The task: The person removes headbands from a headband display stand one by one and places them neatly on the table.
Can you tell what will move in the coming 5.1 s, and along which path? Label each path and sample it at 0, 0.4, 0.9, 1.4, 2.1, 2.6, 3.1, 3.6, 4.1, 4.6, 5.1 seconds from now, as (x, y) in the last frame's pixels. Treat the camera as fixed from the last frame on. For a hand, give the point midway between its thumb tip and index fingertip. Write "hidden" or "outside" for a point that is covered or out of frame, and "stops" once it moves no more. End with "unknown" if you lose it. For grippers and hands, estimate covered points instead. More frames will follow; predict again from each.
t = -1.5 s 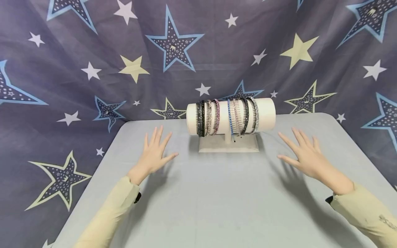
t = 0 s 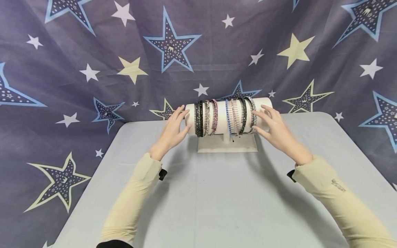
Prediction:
thin black toothed headband: (253, 115) (253, 115) (254, 115) (258, 114) (270, 112) (274, 113) (278, 112) (283, 114) (285, 124) (283, 135) (280, 143)
right hand: (249, 120) (247, 121) (247, 122) (254, 119) (268, 117) (274, 115) (281, 112) (292, 111) (298, 119) (295, 127) (290, 133)

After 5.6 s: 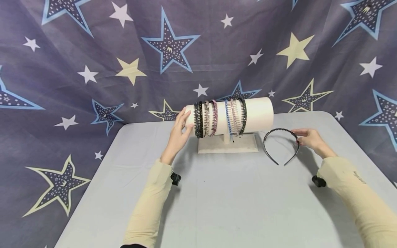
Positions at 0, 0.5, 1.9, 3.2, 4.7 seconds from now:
right hand: (290, 135) (289, 136) (288, 133) (262, 121) (238, 122)

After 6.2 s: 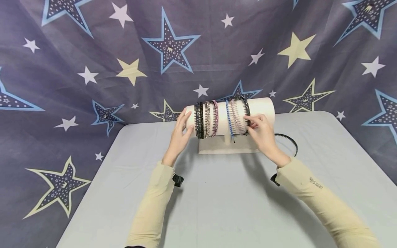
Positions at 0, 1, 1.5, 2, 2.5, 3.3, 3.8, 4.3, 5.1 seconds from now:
wide black toothed headband: (247, 116) (261, 114) (269, 113) (271, 113) (272, 113) (275, 113) (278, 113) (287, 118) (306, 131)
right hand: (242, 122) (256, 121) (264, 120) (267, 120) (268, 119) (274, 117) (279, 114) (294, 116) (320, 126)

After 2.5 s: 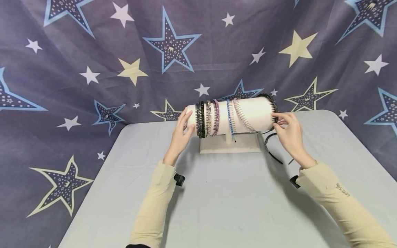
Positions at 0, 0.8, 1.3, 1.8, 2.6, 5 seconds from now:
wide black toothed headband: (273, 112) (276, 113) (279, 112) (289, 117) (308, 130) hidden
right hand: (270, 118) (275, 116) (281, 114) (296, 115) (322, 125) unknown

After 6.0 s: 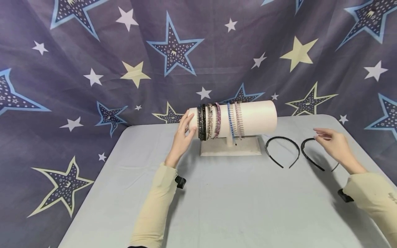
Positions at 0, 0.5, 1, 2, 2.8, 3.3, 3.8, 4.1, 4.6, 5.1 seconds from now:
pink beaded toothed headband: (239, 119) (239, 119) (239, 119) (239, 119) (239, 119) (239, 118) (240, 118) (241, 118) (249, 118) (256, 117)
right hand: (310, 132) (284, 130) (262, 132) (237, 130) (234, 128) (233, 128) (234, 127) (236, 127) (243, 125) (250, 124)

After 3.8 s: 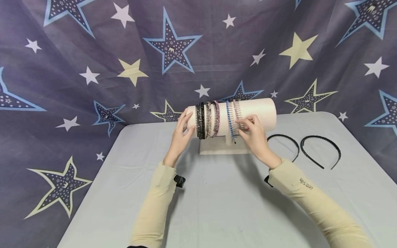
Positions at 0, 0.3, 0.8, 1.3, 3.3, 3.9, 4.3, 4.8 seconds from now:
pink beaded toothed headband: (239, 116) (240, 116) (248, 116) (255, 116) (274, 115) (279, 116) (282, 117) (285, 119)
right hand: (233, 126) (235, 125) (242, 123) (250, 122) (272, 118) (280, 116) (285, 115) (292, 116)

